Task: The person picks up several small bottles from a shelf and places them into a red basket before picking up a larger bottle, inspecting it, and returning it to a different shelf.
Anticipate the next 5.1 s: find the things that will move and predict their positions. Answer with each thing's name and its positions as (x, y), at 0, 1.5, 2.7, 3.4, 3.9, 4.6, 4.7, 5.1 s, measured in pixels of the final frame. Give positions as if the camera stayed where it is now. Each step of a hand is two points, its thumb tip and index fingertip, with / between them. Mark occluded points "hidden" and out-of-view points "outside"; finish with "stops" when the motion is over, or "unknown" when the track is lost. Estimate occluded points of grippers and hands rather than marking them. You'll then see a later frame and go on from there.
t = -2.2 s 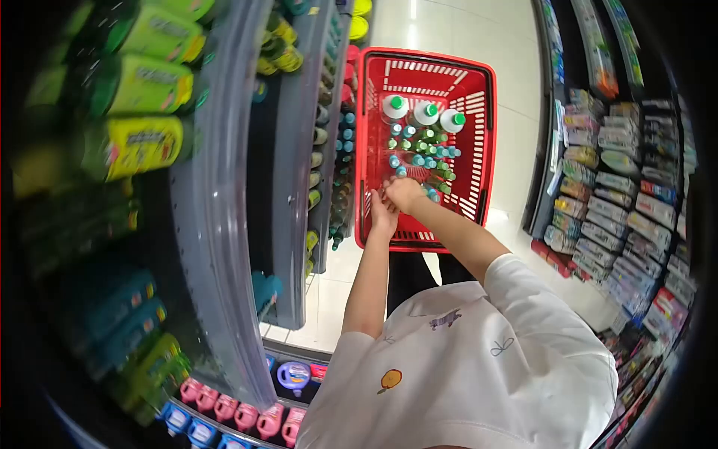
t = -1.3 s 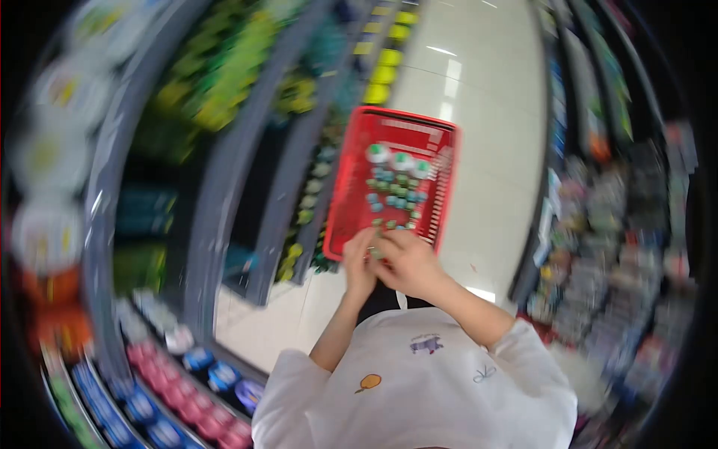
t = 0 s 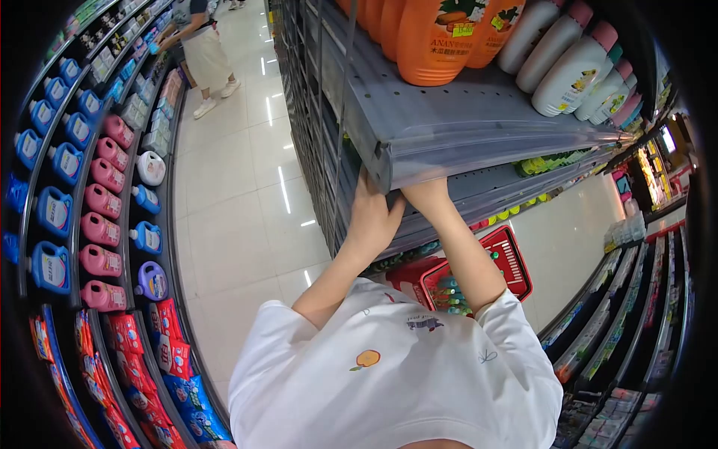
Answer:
small green spray bottle: hidden hidden (483, 286) (422, 137) (408, 132) hidden hidden hidden
left hand: (400, 197)/(380, 156) (477, 291)/(487, 256) (484, 300)/(492, 286) (426, 192)/(424, 149) (420, 181)/(408, 140) (486, 310)/(501, 290) (482, 318)/(492, 310) (457, 304)/(461, 298)
right hand: (387, 166)/(391, 153) (490, 258)/(500, 239) (475, 297)/(484, 280) (406, 154)/(420, 131) (394, 145)/(405, 126) (483, 287)/(502, 275) (484, 310)/(496, 303) (461, 309)/(466, 303)

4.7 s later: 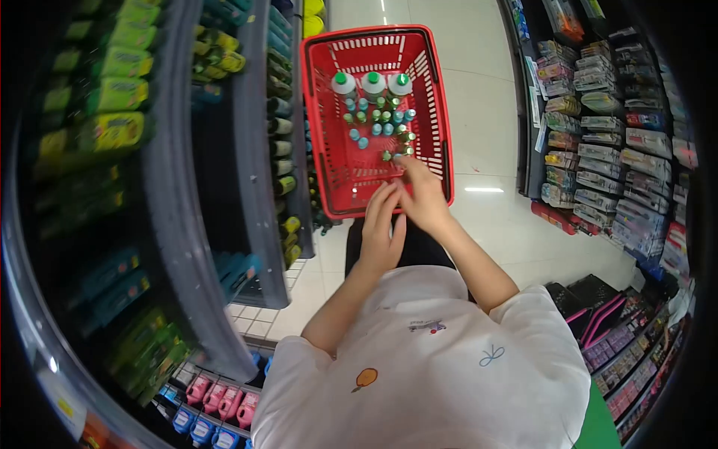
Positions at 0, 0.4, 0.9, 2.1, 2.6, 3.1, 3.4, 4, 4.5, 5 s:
small green spray bottle: (406, 150) (406, 150) (406, 150) (406, 150) (406, 150) (406, 150) (406, 150) (409, 149) (381, 191) (217, 426)
left hand: (401, 216)/(399, 191) (391, 158)/(386, 145) (388, 181)/(380, 164) (161, 349)/(151, 354) (162, 345)/(149, 351) (232, 293)/(208, 292) (396, 196)/(392, 177) (409, 154)/(405, 145) (392, 205)/(378, 186) (220, 404)/(204, 421)
right hand: (399, 182)/(399, 157) (398, 159)/(393, 148) (387, 177)/(375, 154) (153, 360)/(134, 345) (151, 354)/(134, 341) (223, 292)/(193, 284) (395, 184)/(390, 167) (412, 153)/(410, 143) (418, 204)/(406, 178) (232, 425)/(199, 437)

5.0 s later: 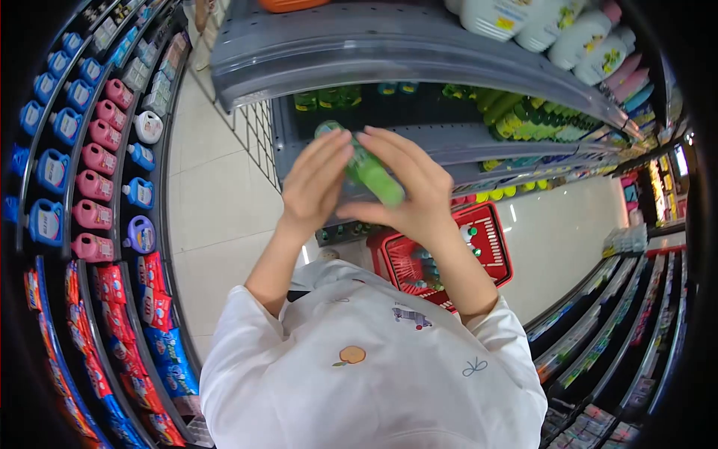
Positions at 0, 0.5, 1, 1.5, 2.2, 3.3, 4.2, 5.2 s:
small green spray bottle: (360, 164) (307, 107) (316, 111) hidden hidden hidden hidden hidden
small green spray bottle: hidden hidden hidden hidden (439, 287) (361, 101) hidden hidden
left hand: (341, 164)/(350, 143) (302, 115)/(298, 91) (308, 115)/(294, 98) (425, 203)/(437, 187) (434, 287)/(440, 284) (348, 118)/(352, 93) (361, 113)/(350, 89) (439, 284)/(446, 279)
right hand: (355, 184)/(370, 138) (308, 107)/(318, 91) (324, 114)/(333, 94) (422, 260)/(428, 251) (437, 290)/(444, 287) (363, 117)/(372, 92) (377, 133)/(388, 107) (444, 283)/(448, 283)

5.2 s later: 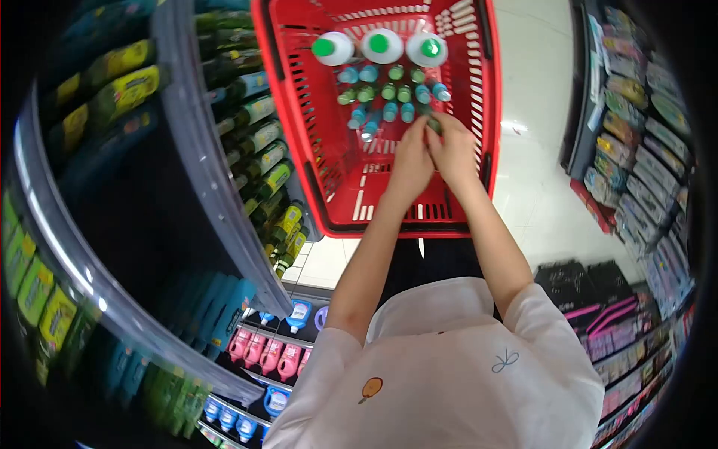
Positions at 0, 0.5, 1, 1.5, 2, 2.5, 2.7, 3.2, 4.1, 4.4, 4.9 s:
small green spray bottle: (432, 122) (309, 400) (173, 407) hidden hidden hidden hidden hidden hidden hidden hidden
small blue spray bottle: (419, 156) (419, 156) (419, 156) (419, 156) (419, 156) (419, 156) (419, 156) (419, 151) outside (152, 414) hidden
left hand: (429, 140)/(425, 115) (308, 392)/(292, 407) (194, 415)/(182, 420) (196, 413)/(185, 415) (204, 424)/(195, 424) (435, 313)/(435, 297) (455, 256)/(451, 242) (415, 171)/(409, 147) outside (174, 412)/(161, 407) (164, 390)/(154, 383)
right hand: (431, 127)/(434, 114) outside (192, 422)/(175, 421) (181, 406)/(164, 402) (191, 423)/(173, 413) (458, 231)/(425, 242) (478, 203)/(446, 216) (426, 161)/(422, 140) outside (168, 421)/(153, 423) (142, 371)/(133, 368)

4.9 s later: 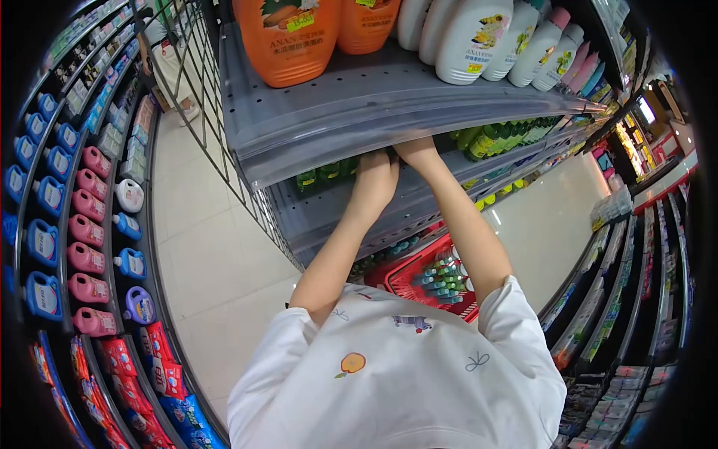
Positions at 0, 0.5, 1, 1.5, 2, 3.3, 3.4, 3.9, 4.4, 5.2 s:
small blue spray bottle: (425, 280) (425, 280) (425, 280) (439, 286) (480, 209) hidden hidden hidden hidden hidden
small blue spray bottle: (442, 292) (442, 292) (442, 292) (442, 292) (442, 292) (442, 292) (442, 292) (442, 292) (460, 291) (423, 144)
left hand: (397, 156)/(383, 138) (450, 238)/(455, 221) (414, 292)/(419, 281) (428, 289)/(433, 283) (470, 224)/(487, 213) (445, 216)/(455, 194) (446, 256)/(458, 238) (427, 294)/(431, 286) (446, 300)/(456, 290) (406, 161)/(406, 135)
right hand: (385, 128)/(385, 117) (458, 221)/(460, 210) (425, 299)/(430, 296) (435, 288)/(443, 285) (475, 225)/(503, 205) (446, 193)/(453, 176) (448, 235)/(454, 224) (438, 297)/(448, 293) (456, 300)/(463, 295) (410, 161)/(424, 139)

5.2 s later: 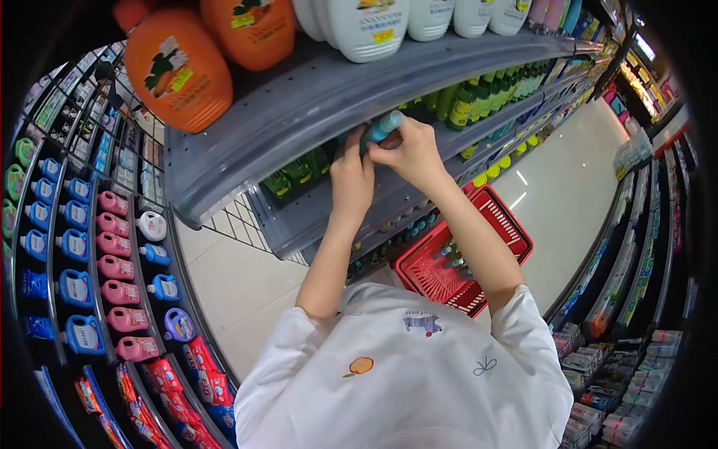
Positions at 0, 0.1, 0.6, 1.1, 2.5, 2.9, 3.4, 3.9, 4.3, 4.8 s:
small blue spray bottle: hidden hidden hidden hidden (488, 242) (417, 163) hidden hidden hidden hidden
left hand: (369, 151)/(360, 125) (364, 148)/(354, 122) (359, 148)/(340, 126) (417, 203)/(403, 177) (453, 253)/(468, 235) (393, 172)/(398, 141) (378, 137)/(371, 140) (389, 153)/(383, 148) (443, 255)/(444, 250) (435, 271)/(448, 262)
right hand: (368, 150)/(378, 124) (364, 144)/(372, 119) (346, 131)/(354, 107) (405, 188)/(411, 167) (469, 259)/(484, 241) (407, 172)/(418, 146) (372, 119)/(384, 110) (389, 142)/(398, 119) (460, 281)/(468, 270) (448, 270)/(460, 263)

